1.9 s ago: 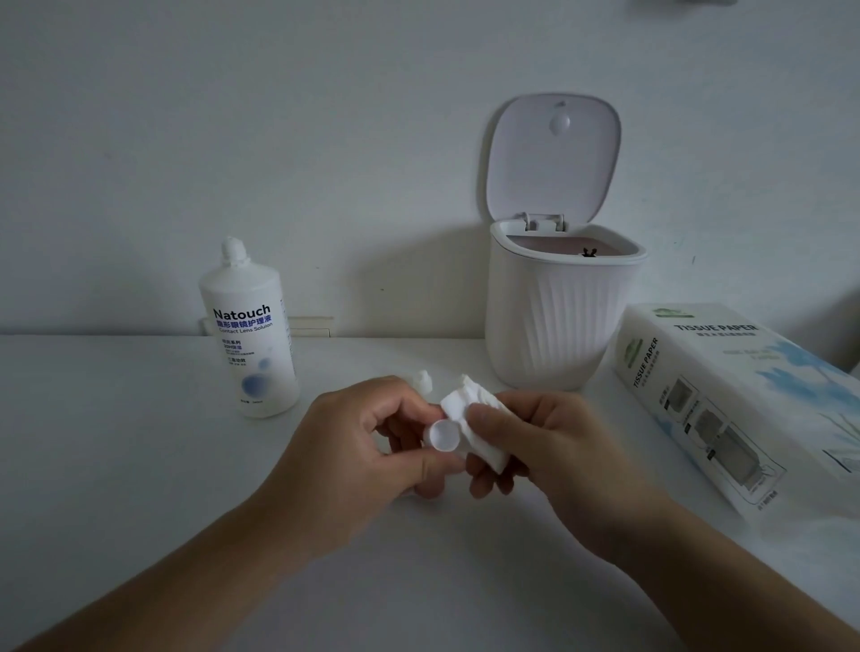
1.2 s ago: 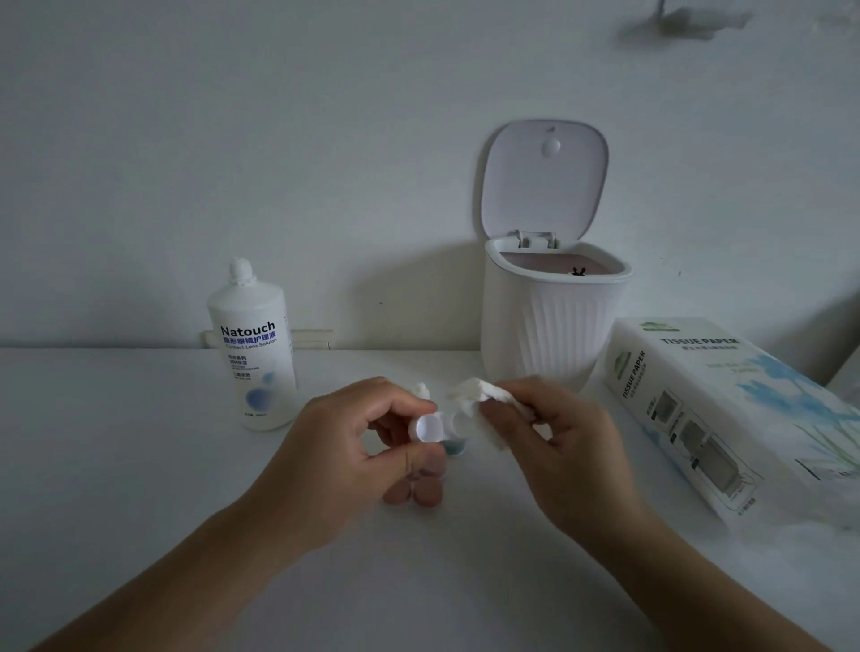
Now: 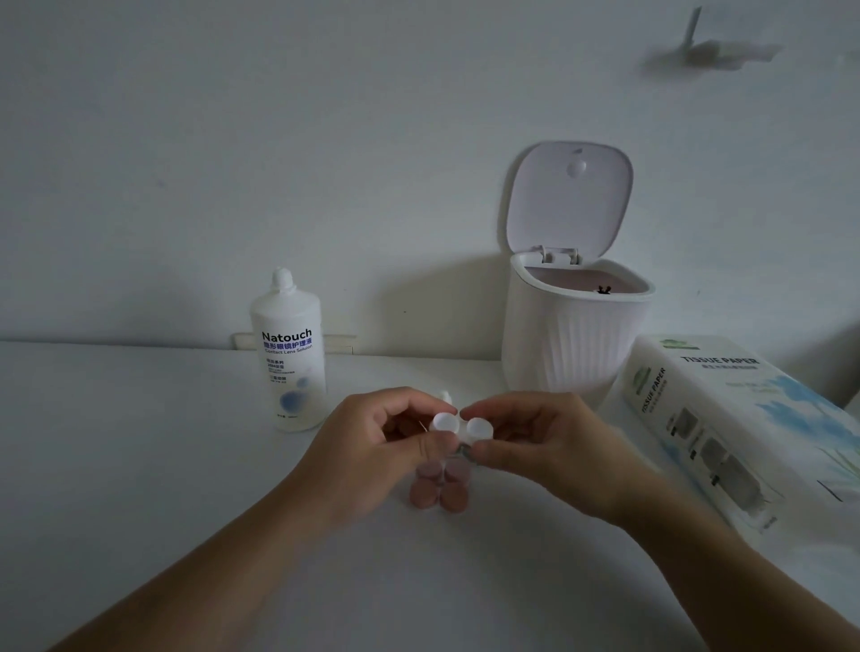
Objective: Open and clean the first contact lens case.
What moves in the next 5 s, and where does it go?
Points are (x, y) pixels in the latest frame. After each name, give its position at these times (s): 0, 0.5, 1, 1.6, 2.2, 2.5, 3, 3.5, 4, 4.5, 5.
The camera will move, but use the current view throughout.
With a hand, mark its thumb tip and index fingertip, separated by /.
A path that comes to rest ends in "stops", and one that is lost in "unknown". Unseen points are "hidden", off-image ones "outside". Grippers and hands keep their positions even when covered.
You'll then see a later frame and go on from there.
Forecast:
Natouch lens solution bottle: (290, 358) (290, 358) (290, 358) (307, 358) (368, 393) (368, 395) (366, 396) (365, 391) stops
left hand: (459, 437)/(457, 416) (451, 435)/(444, 409) (256, 332)/(250, 320) (336, 382)/(303, 339) (368, 439)/(366, 359) (360, 436)/(368, 363) (346, 422)/(362, 360) (341, 405)/(358, 351) (335, 401)/(356, 349) stops
right hand: (470, 447)/(457, 420) (484, 447)/(469, 428) (481, 446)/(476, 436) (479, 446)/(470, 426) (492, 445)/(481, 418) (493, 450)/(475, 416) (480, 458)/(463, 430) (479, 458)/(463, 437) stops

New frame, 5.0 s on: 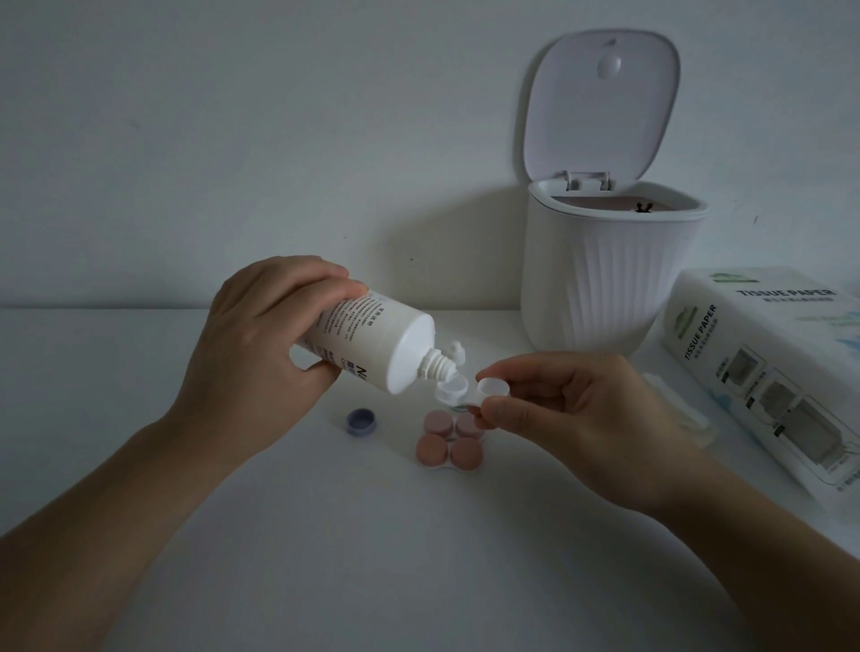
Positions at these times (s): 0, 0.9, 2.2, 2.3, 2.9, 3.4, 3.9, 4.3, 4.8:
white contact lens case base: (472, 391) (472, 390) (474, 388) (473, 394) (502, 486) (508, 500) (497, 501) (487, 490) (487, 482)
Natouch lens solution bottle: (363, 336) (362, 334) (343, 316) (335, 310) (310, 299) (307, 306) (310, 306) (315, 307) (318, 308)
coral-lidded contact lens case: (449, 452) (449, 452) (449, 452) (449, 452) (449, 452) (449, 452) (449, 452) (443, 452) (431, 449)
left hand: (331, 349)/(347, 289) (332, 349)/(348, 288) (343, 359)/(330, 284) (338, 357)/(323, 281) (340, 336)/(300, 274) (336, 337)/(303, 286) stops
right hand: (484, 407)/(472, 380) (486, 405)/(476, 383) (487, 402)/(475, 381) (489, 408)/(476, 380) (522, 502)/(505, 469) (522, 516)/(502, 461) (516, 522)/(534, 510) (464, 535)/(507, 476) (468, 512)/(497, 472)

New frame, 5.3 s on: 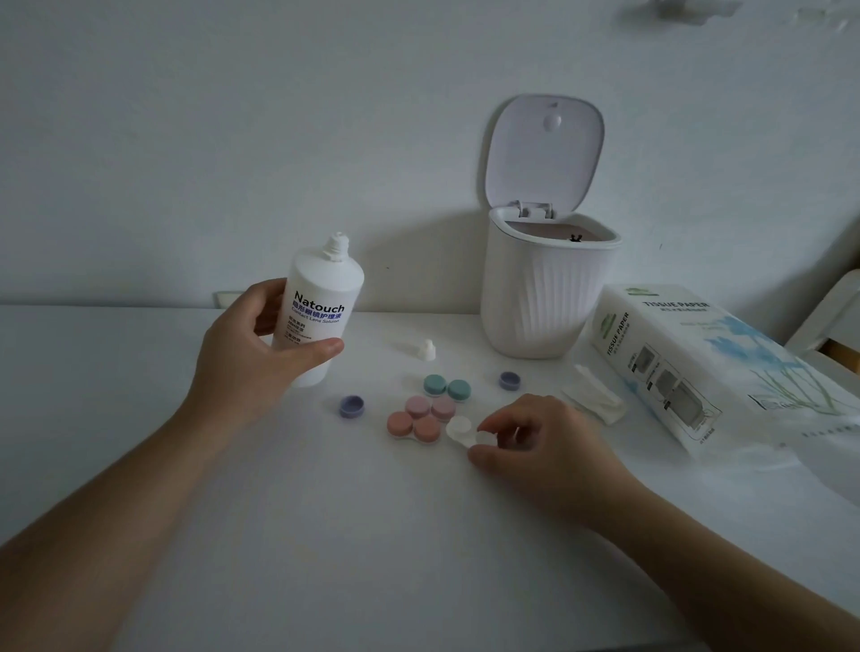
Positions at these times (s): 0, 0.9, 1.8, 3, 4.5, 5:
white contact lens case base: (472, 436) (458, 373) (454, 383) stops
Natouch lens solution bottle: (317, 313) (335, 333) (358, 350) stops
left hand: (336, 347)/(304, 290) (333, 377)/(329, 310) (338, 373)/(353, 314) (330, 360)/(351, 310) (338, 370)/(346, 309) (334, 366)/(350, 311)
right hand: (467, 452)/(477, 438) (464, 384)/(458, 365) (459, 395)/(455, 377) (456, 401)/(455, 388) (459, 395)/(455, 380) (459, 397)/(454, 381)

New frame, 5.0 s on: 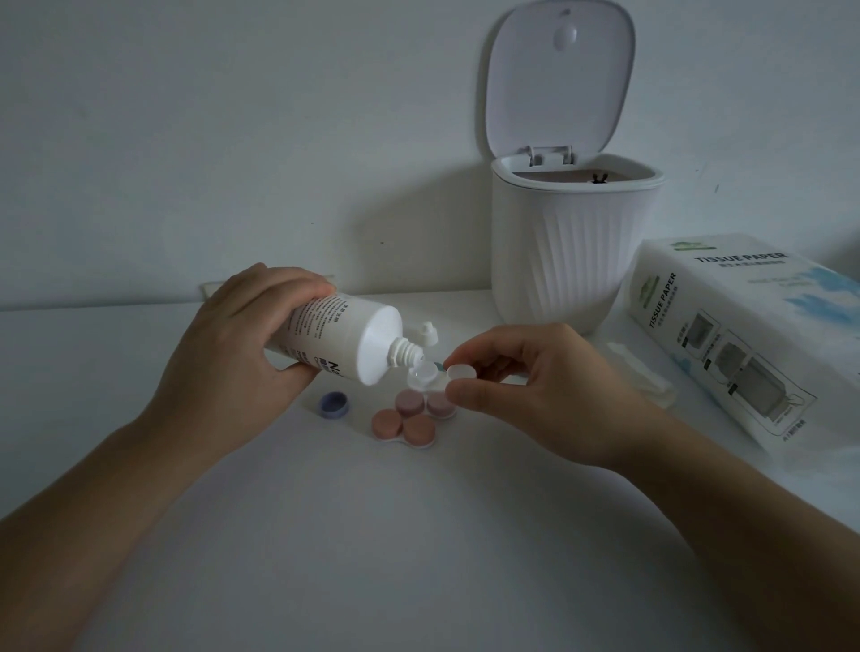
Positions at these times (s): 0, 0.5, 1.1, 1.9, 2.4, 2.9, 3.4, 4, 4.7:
white contact lens case base: (441, 378) (441, 379) (440, 379) (443, 371) (444, 370) (452, 358) (432, 380) (416, 398) (399, 391)
Natouch lens solution bottle: (335, 333) (334, 335) (335, 336) (312, 309) (266, 294) (269, 297) (253, 282) stops
left hand: (312, 359)/(322, 293) (310, 359)/(321, 297) (311, 356)/(323, 297) (323, 357)/(308, 280) (301, 325)/(265, 280) (305, 317)/(256, 264) (395, 403)/(397, 346) (406, 420)/(411, 389) (389, 410)/(385, 390)
right hand: (450, 391)/(445, 370) (446, 393)/(445, 378) (448, 392)/(447, 379) (453, 382)/(447, 366) (452, 381)/(444, 356) (460, 368)/(456, 347) (445, 393)/(431, 368) (421, 424)/(414, 386) (497, 368)/(526, 344)

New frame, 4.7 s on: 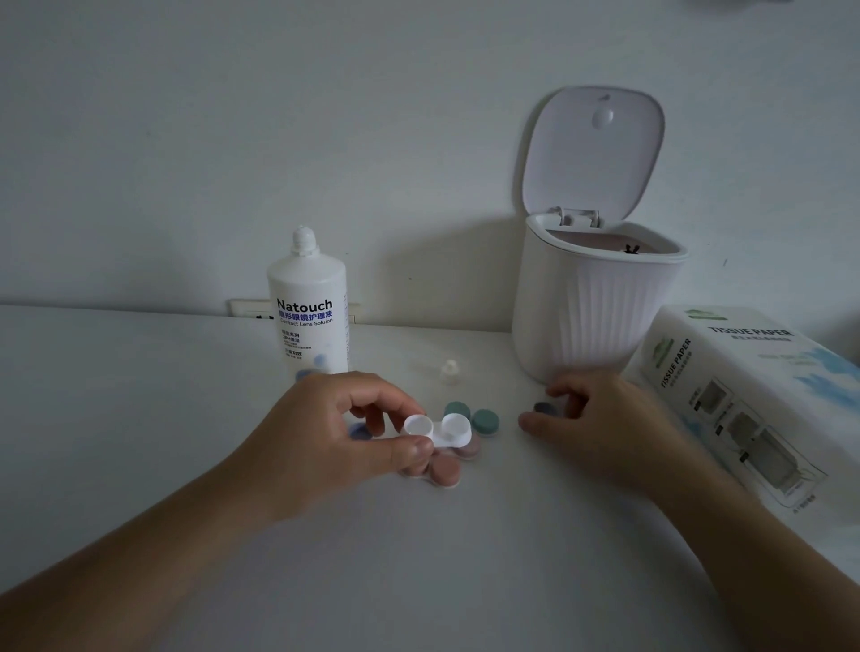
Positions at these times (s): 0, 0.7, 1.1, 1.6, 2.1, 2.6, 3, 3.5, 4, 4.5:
white contact lens case base: (437, 432) (440, 437) (447, 440) stops
purple lens case cap: (544, 410) (521, 397) (497, 405) (474, 434) stops
left hand: (425, 449)/(425, 429) (428, 453)/(428, 435) (434, 460)/(433, 439) (441, 464)/(438, 439) (441, 459)/(440, 427) (442, 461)/(440, 429) (445, 464)/(447, 435) (444, 468)/(441, 436) (442, 464)/(441, 435) (452, 469)/(437, 437)
right hand: (519, 413)/(544, 391) (507, 399)/(504, 387) (502, 422)/(511, 401) (481, 455)/(457, 397) (475, 451)/(454, 399) (464, 456)/(460, 416) (458, 470)/(465, 436) (467, 465)/(453, 431) (461, 478)/(453, 414) (462, 473)/(454, 414)

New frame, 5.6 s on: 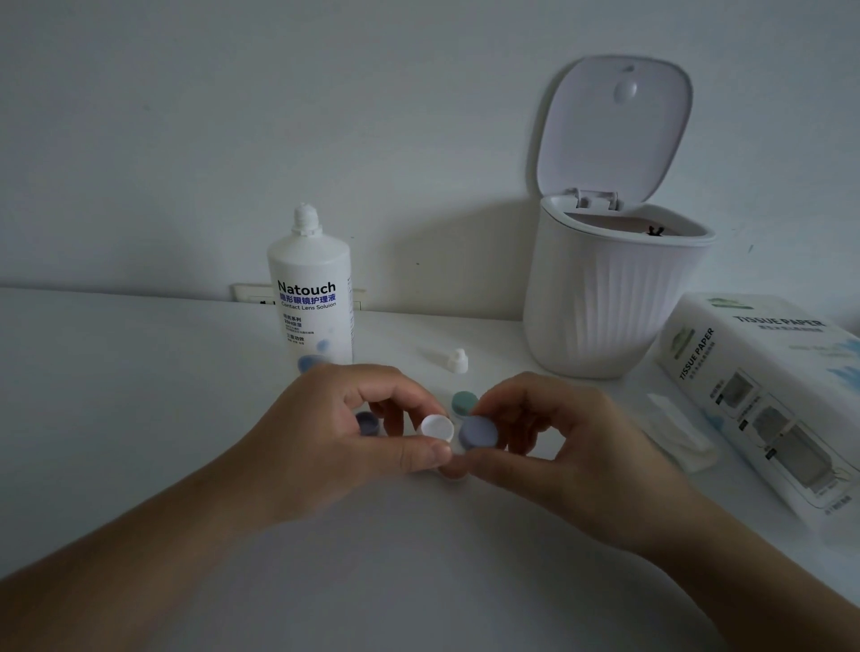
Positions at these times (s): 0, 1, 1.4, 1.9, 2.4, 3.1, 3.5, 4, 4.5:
purple lens case cap: (367, 423) (367, 423) (367, 423) (367, 423) (367, 423) (367, 423) (367, 423) (372, 414) (421, 403)
left hand: (451, 459)/(445, 427) (446, 449)/(441, 423) (448, 454)/(442, 424) (450, 454)/(443, 427) (446, 452)/(443, 427) (452, 471)/(450, 419) (393, 441)/(400, 395) (383, 421)/(403, 399) (429, 426)/(412, 399)
right hand: (461, 463)/(473, 427) (487, 452)/(463, 407) (475, 458)/(460, 404) (475, 457)/(460, 406) (470, 463)/(458, 412) (468, 465)/(462, 419) (483, 453)/(474, 418) (481, 454)/(476, 418) (485, 465)/(467, 416)

